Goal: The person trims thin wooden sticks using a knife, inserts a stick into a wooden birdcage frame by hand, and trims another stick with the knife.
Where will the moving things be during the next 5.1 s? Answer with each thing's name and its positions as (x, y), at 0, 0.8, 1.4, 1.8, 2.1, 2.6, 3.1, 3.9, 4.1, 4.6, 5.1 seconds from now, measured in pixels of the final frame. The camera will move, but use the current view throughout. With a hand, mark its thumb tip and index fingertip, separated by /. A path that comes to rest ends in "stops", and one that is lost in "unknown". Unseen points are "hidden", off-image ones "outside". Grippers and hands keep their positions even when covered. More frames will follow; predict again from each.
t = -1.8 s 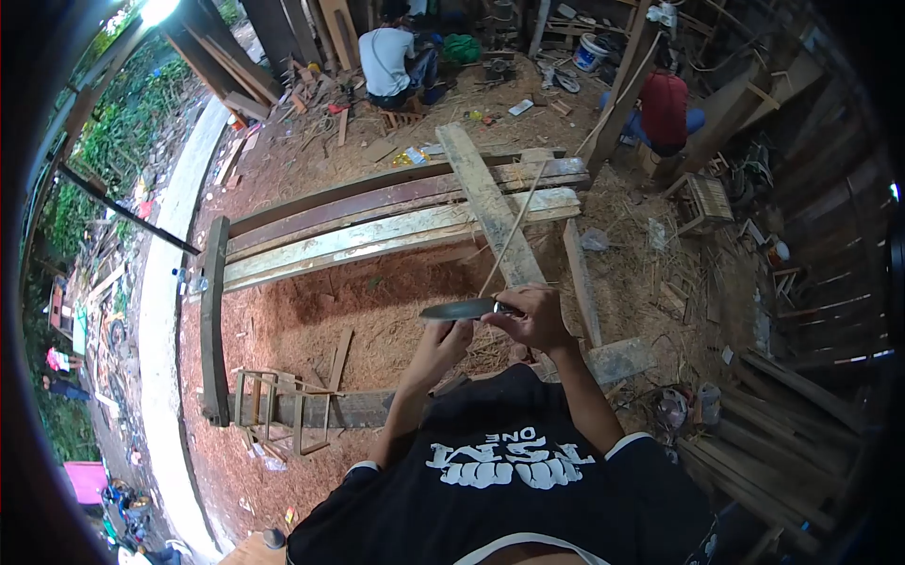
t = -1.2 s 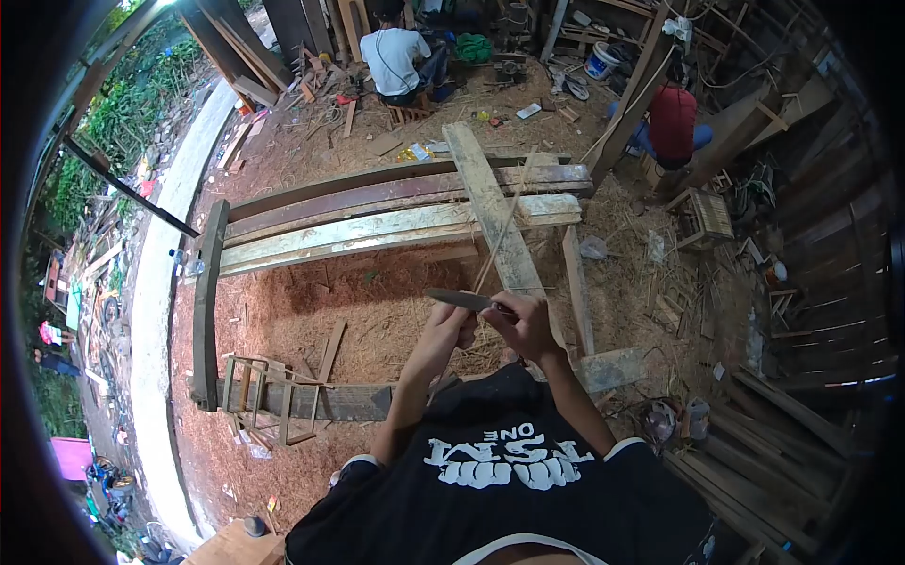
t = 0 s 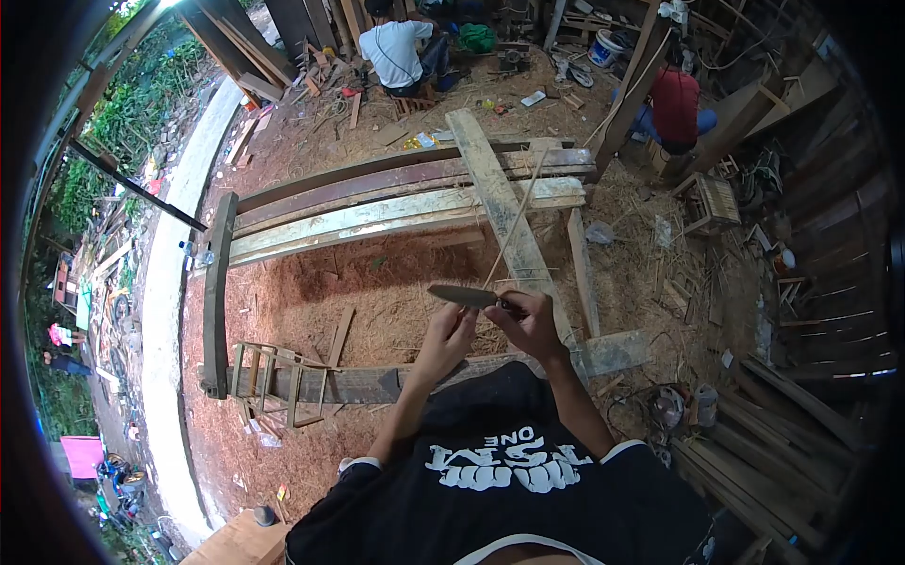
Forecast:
knife: (475, 297) (502, 338) (451, 366) (568, 274) (492, 310) (440, 320) (559, 215) (445, 273) (447, 263) (452, 278) (502, 325)
thin wooden stick: (511, 234) (484, 260) (499, 308) (475, 328) (458, 271) (488, 260) (431, 262) (466, 220) (466, 215) (487, 220) (541, 276)
left hand: (473, 310)/(479, 312) (455, 336)/(466, 331) (450, 381)/(457, 388) (434, 389)/(446, 372) (427, 345)/(437, 329) (444, 330)/(449, 336) (409, 317)/(416, 302) (438, 285)/(448, 288) (434, 274)/(441, 280) (444, 285)/(453, 288) (497, 335)/(503, 332)
right hand: (484, 312)/(494, 306) (513, 356)/(521, 350) (462, 382)/(483, 364) (569, 289)/(578, 297) (502, 328)/(511, 324) (450, 331)/(470, 319) (563, 225)/(573, 238) (456, 287)/(470, 279) (458, 277)/(476, 260) (461, 291)/(479, 286) (506, 340)/(515, 339)

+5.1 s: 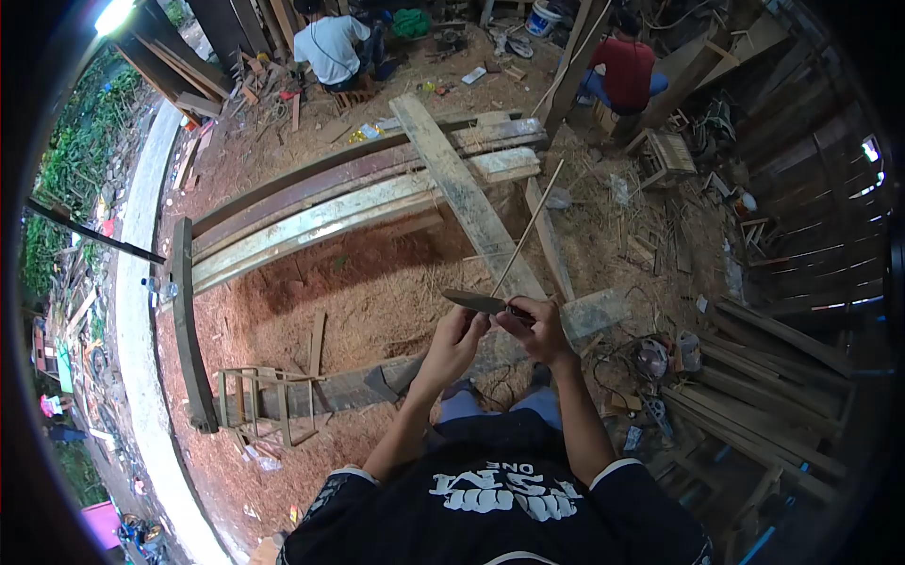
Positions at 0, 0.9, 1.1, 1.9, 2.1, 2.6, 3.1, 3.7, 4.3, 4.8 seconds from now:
knife: (486, 304) (577, 321) (576, 321) (531, 314) (583, 234) (582, 197) (576, 186) (592, 151) (582, 237) (602, 233)
thin wooden stick: (518, 249) (562, 266) (554, 262) (542, 266) (548, 274) (558, 212) (541, 183) (521, 209) (573, 193) (578, 252)
left hand: (483, 314)/(488, 311) (574, 331)/(573, 331) (567, 334)/(568, 335) (533, 323)/(539, 330) (550, 324)/(552, 321) (571, 247)/(576, 251) (547, 216)/(545, 215) (525, 245)/(526, 247) (574, 245)/(578, 246) (583, 299)/(583, 297)
right hand: (494, 318)/(501, 315) (593, 329)/(592, 316) (592, 330)/(593, 321) (550, 311)/(564, 296) (593, 243)/(601, 238) (596, 205)/(600, 216) (582, 190)/(586, 206) (607, 161)/(610, 171) (602, 247)/(599, 247) (614, 240)/(617, 239)

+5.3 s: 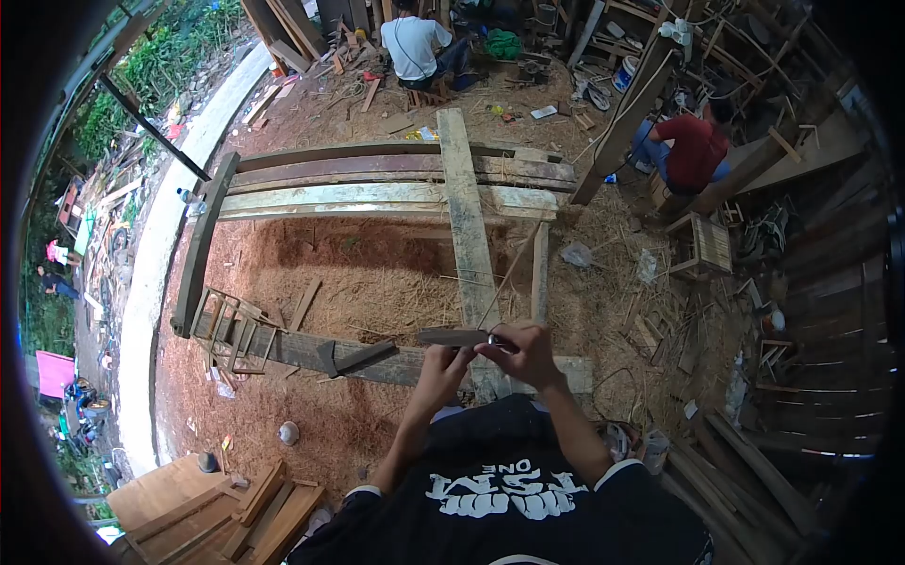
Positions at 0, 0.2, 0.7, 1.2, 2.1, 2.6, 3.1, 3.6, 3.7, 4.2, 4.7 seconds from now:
knife: (464, 336) (482, 324) (579, 234) (472, 288) (522, 253) (474, 311) (467, 318) (464, 320) (492, 306) (446, 309) (402, 323)
thin wooden stick: (496, 294) (487, 290) (454, 293) (476, 233) (489, 228) (509, 271) (463, 291) (448, 306) (448, 322) (427, 329) (401, 316)
left hand: (470, 348)/(475, 346) (464, 337)/(466, 339) (432, 342)/(441, 345) (455, 278)/(464, 281) (467, 270)/(478, 271) (476, 319)/(488, 305) (434, 346)/(443, 329) (410, 368)/(426, 356) (409, 376)/(423, 357) (389, 378)/(403, 365) (368, 363)/(381, 360)
right hand: (473, 352)/(495, 343) (491, 340)/(514, 326) (584, 247)/(590, 265) (489, 298)/(502, 296) (528, 262)/(533, 280) (484, 324)/(502, 317) (479, 333)/(492, 331) (467, 335)/(482, 330) (494, 320)/(507, 324) (458, 325)/(480, 333) (404, 340)/(428, 348)

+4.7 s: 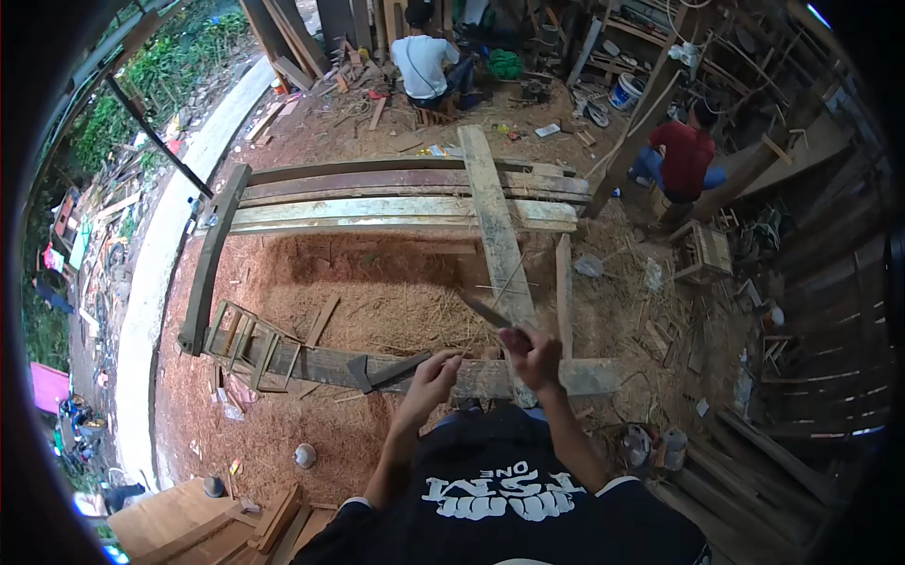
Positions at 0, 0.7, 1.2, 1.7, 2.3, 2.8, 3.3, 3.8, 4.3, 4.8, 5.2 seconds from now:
knife: (492, 316) (471, 334) (483, 346) (563, 259) (514, 306) (475, 330) (476, 321) (511, 293) (470, 321) (490, 289) (470, 327)
thin wooden stick: (489, 311) (493, 301) (513, 306) (502, 308) (488, 310) (483, 316) (498, 315) (518, 289) (487, 275) (478, 279) (474, 285)
left hand: (458, 360)/(466, 357) (472, 347)/(479, 346) (486, 350)/(494, 333) (449, 369)/(454, 350) (467, 358)/(474, 338) (459, 359)/(468, 339) (466, 365)/(475, 340) (458, 361)/(464, 349) (453, 350)/(460, 339) stops
right hand: (500, 332)/(516, 340) (482, 349)/(496, 353) (494, 358)/(513, 352) (567, 277)/(573, 284) (515, 319)/(524, 320) (488, 334)/(503, 335) (481, 338)/(490, 342) (502, 307)/(508, 316) (482, 336)/(497, 328) (503, 304)/(513, 305) (484, 338)/(494, 332)

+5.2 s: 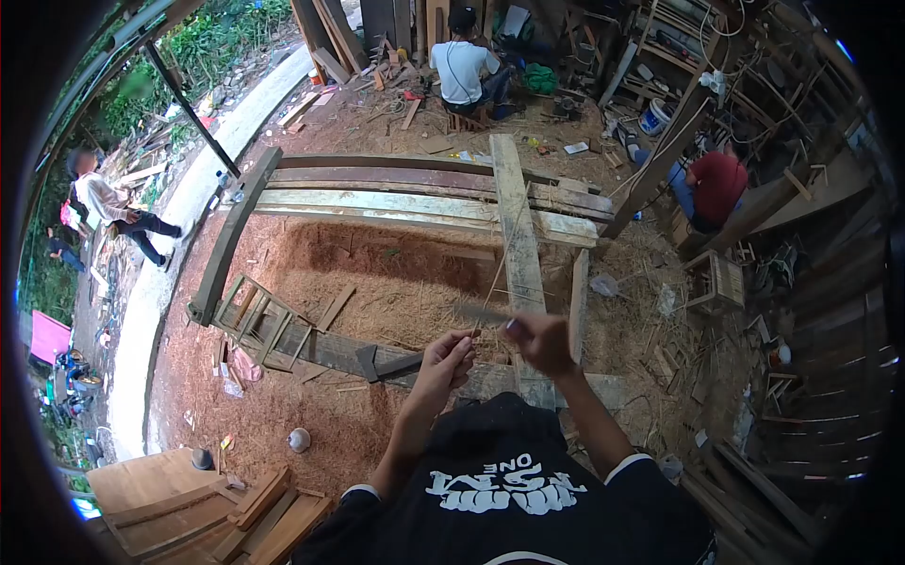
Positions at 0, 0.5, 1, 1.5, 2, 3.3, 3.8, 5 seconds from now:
knife: (488, 316) (527, 282) (500, 304) (469, 334) (496, 294) (505, 326) (546, 350) (539, 363)
thin wooden stick: (496, 277) (487, 298) (473, 297) (481, 297) (482, 297) (509, 296) (484, 307) (465, 338)
left hand: (466, 341)/(475, 334) (463, 344)/(473, 337) (453, 345)/(461, 334) (459, 347)/(465, 350) (458, 355)/(467, 345) (470, 357)/(480, 353) (470, 357)/(472, 355) (476, 387)/(475, 381)
right hand: (502, 327)/(510, 324) (525, 294)/(530, 302) (512, 321)/(515, 327) (475, 350)/(493, 347) (505, 311)/(515, 312) (507, 328)/(521, 336) (545, 365)/(553, 358) (491, 377)/(489, 369)

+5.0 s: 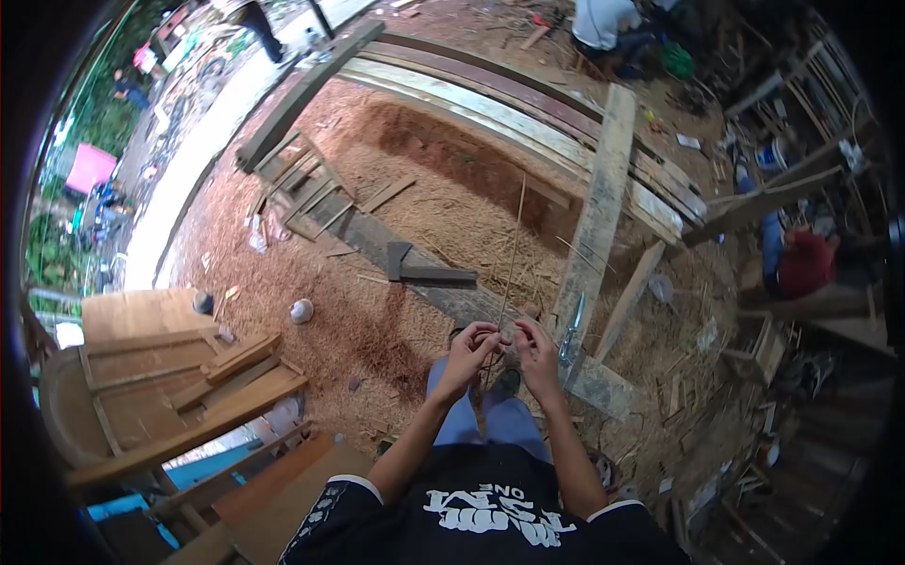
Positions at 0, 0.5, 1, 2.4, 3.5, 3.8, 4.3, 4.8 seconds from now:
thin wooden stick: (509, 275) (353, 229) (279, 193) (282, 173) (284, 168) stops
left hand: (496, 337)/(499, 329) (348, 281)/(355, 273) (256, 230)/(264, 228) (279, 191)/(275, 184) (286, 193)/(278, 184) (287, 193)/(279, 183) (286, 191)/(284, 179) (290, 192)/(289, 179)
right hand: (519, 333)/(520, 323) (346, 237)/(353, 240) (273, 190)/(279, 190) (293, 184)/(294, 181) stops

